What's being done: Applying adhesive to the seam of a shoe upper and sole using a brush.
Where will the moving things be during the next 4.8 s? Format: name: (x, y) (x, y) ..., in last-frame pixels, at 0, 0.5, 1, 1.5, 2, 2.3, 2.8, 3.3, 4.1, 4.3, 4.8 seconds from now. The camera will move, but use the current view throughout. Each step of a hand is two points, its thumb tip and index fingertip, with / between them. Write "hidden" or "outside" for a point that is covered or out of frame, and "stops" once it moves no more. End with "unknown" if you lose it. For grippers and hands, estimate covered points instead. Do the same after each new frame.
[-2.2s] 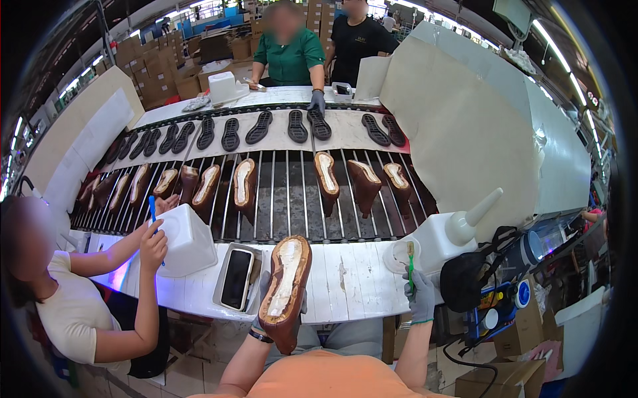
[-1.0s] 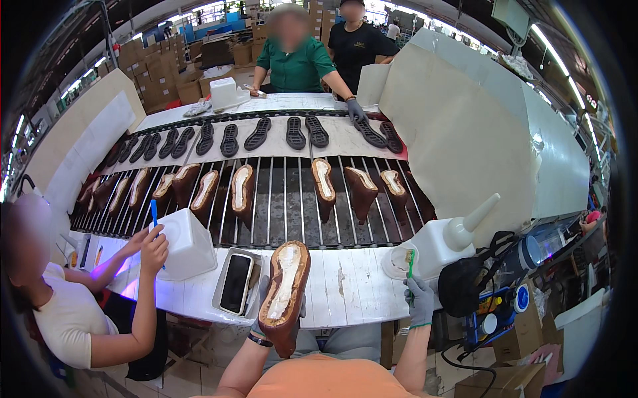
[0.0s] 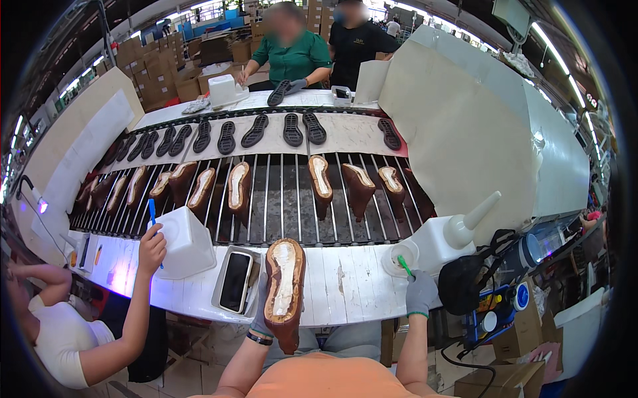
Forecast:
green glue brush: (406, 267) (405, 269) (409, 259) (394, 204) (337, 227) (340, 233) (336, 224) (333, 214) (333, 225) (339, 242) (341, 248)
brown leather ankle boot: (284, 291) (278, 291) (281, 289) (304, 282) (320, 279) (318, 277) (315, 279) (314, 278) (310, 283) (307, 276) (315, 274)
left hand: (262, 274)/(292, 271) (263, 277)/(287, 274) (262, 276)/(285, 269) (282, 263)/(305, 257) (302, 264)/(321, 252) (298, 262)/(317, 252) (294, 262)/(315, 256) (293, 264)/(314, 254) (292, 262)/(312, 258) (287, 257)/(308, 252) (306, 263)/(311, 241)
right hand: (410, 278)/(414, 274) (410, 276)/(405, 276) (412, 268)/(406, 263) (398, 223)/(389, 218) (361, 239)/(357, 229) (363, 243)/(360, 234) (358, 235)/(355, 226) (354, 227)/(351, 219) (356, 233)/(352, 228) (364, 248)/(358, 242) (365, 257)/(357, 245)

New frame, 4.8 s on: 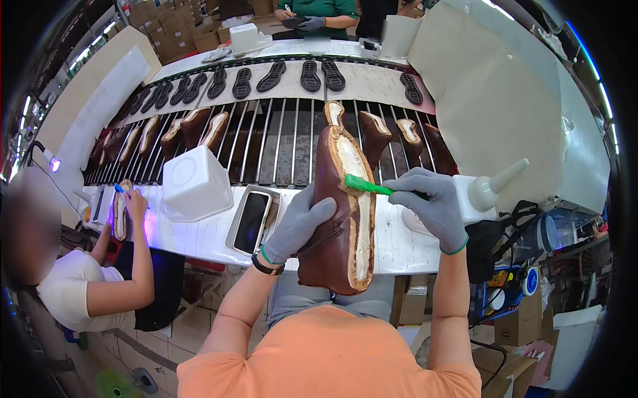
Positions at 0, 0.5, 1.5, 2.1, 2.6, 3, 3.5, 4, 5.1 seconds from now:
green glue brush: (371, 187) (376, 143) (376, 201) (384, 240) (398, 240) (395, 230) (389, 217) (403, 232) (402, 224)
brown leather ankle boot: (342, 214) (350, 217) (342, 201) (342, 212) (357, 244) (361, 259) (363, 259) (364, 267) (354, 238)
left hand: (334, 199)/(339, 180) (356, 226)/(342, 184) (334, 181)/(339, 172) (335, 178)/(346, 184) (363, 199)/(379, 213) (402, 257)/(396, 248) (394, 244)/(394, 238) (385, 255)/(405, 265) (355, 190)/(372, 196)
right hand: (396, 200)/(388, 186) (400, 160)/(396, 150) (402, 205)/(397, 192) (407, 237)/(401, 224) (417, 238)/(408, 226) (411, 232)/(401, 218) (410, 219)/(402, 206) (416, 231)/(407, 219) (424, 227)/(420, 210)

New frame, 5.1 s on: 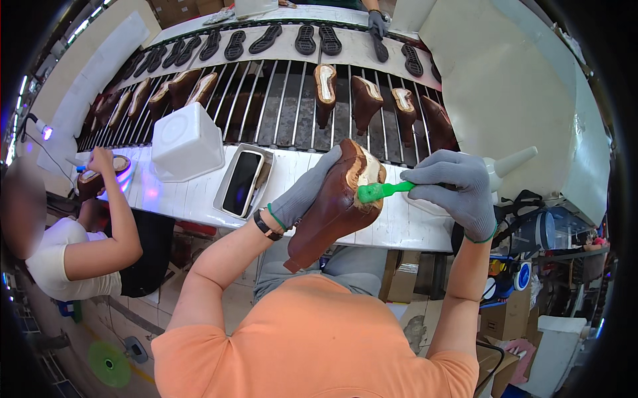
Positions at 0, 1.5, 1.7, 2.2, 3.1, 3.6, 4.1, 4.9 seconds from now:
green glue brush: (387, 189) (449, 178) (533, 238) (546, 252) (428, 204) (428, 204) (422, 195) (373, 203)
brown leather ankle boot: (337, 202) (324, 192) (317, 194) (318, 176) (281, 89) stops
brown leather ankle boot: (366, 100) (366, 100) (366, 100) (366, 100) (366, 100) (380, 98) (387, 97) (323, 222)
left hand: (340, 149)/(359, 159) (339, 179)/(322, 152) (314, 217)/(304, 167) (316, 212)/(302, 160) (341, 84)/(340, 81) (368, 92)/(361, 93) (319, 100)/(329, 90) (312, 223)/(329, 210)
right hand: (412, 195)/(408, 175) (472, 162)/(438, 164) (553, 251)/(495, 320) (561, 282)/(507, 302) (409, 199)/(395, 203) (431, 217)/(435, 208) (426, 208)/(427, 209) (385, 217)/(380, 207)

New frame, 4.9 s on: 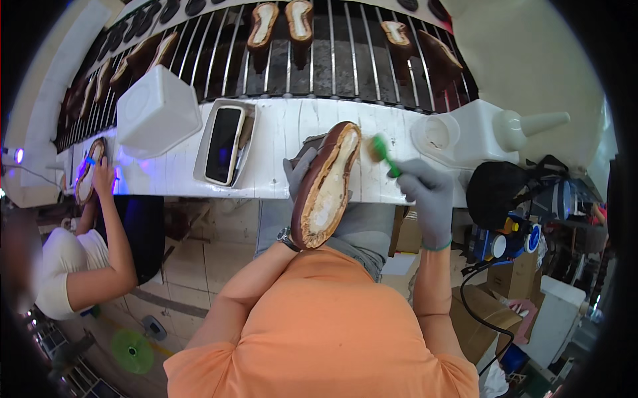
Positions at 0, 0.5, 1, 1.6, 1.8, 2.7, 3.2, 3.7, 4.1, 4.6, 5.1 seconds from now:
green glue brush: (387, 159) (347, 200) (361, 159) (373, 141) (372, 143) (355, 217) (365, 151) (389, 116) (374, 136) (453, 148) (441, 146)
brown leather ankle boot: (325, 185) (329, 189) (330, 188) (334, 188) (333, 187) (337, 189) (348, 158) (359, 142) (358, 138) (360, 128) (319, 142)
left hand: (312, 184)/(331, 167) (319, 190)/(337, 178) (331, 192)/(309, 166) (346, 190)/(320, 173) (346, 188)/(323, 171) (358, 200)/(340, 153) (348, 195)/(361, 144) (331, 168)/(360, 146) (333, 163)/(364, 138) (340, 147)/(346, 124) (288, 122)/(317, 121)
right hand: (402, 178)/(395, 165) (365, 212)/(364, 194) (376, 177)/(375, 166) (387, 160)/(386, 152) (389, 162)/(387, 157) (375, 225)/(371, 207) (396, 161)/(395, 144) (421, 126)/(418, 109) (409, 134)/(405, 122) (451, 162)/(454, 156) (444, 164)/(446, 160)

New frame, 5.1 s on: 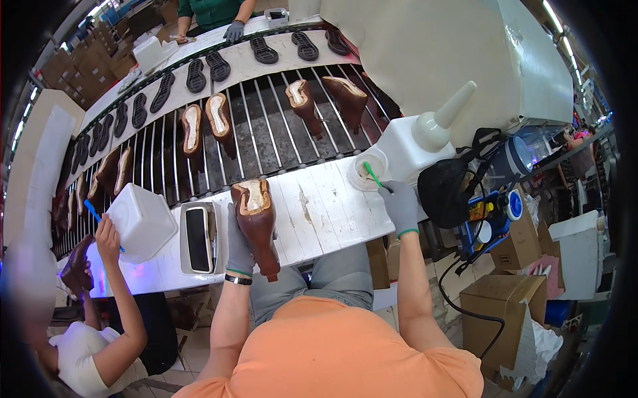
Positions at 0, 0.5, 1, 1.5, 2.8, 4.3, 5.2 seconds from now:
green glue brush: (374, 175) (332, 154) (300, 181) (272, 144) (257, 140) (304, 203) (311, 190)
brown leather ankle boot: (256, 221) (273, 214) (272, 211) (277, 218) (263, 208) (256, 204) (290, 229)
left hand: (234, 210)/(258, 201) (241, 197)/(265, 189) (250, 210)/(257, 179) (277, 229)/(257, 179) (253, 207)/(246, 174) (231, 181)/(244, 168) (292, 194)/(307, 183)
right hand: (382, 189)/(383, 184) (351, 172)/(341, 158) (327, 183)/(315, 167) (305, 153)/(296, 136) (291, 143)/(279, 131) (330, 194)/(315, 183) (331, 185)/(315, 177)

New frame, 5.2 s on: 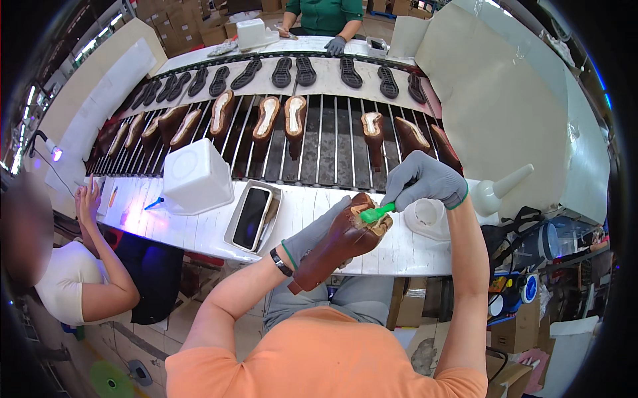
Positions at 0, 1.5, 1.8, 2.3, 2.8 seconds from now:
green glue brush: (381, 211) (389, 192) (397, 208) (408, 208) (402, 211)
brown leather ankle boot: (344, 239) (354, 239) (355, 247) (338, 230) (347, 237)
left hand: (360, 209)/(373, 205) (389, 231)/(394, 246) (377, 244)/(388, 258) (356, 210)/(359, 202) (352, 200)/(363, 196)
right hand: (399, 213)/(387, 202) (404, 194)/(393, 184) (411, 207)/(395, 196) (428, 203)/(418, 186) (421, 213)/(411, 197)

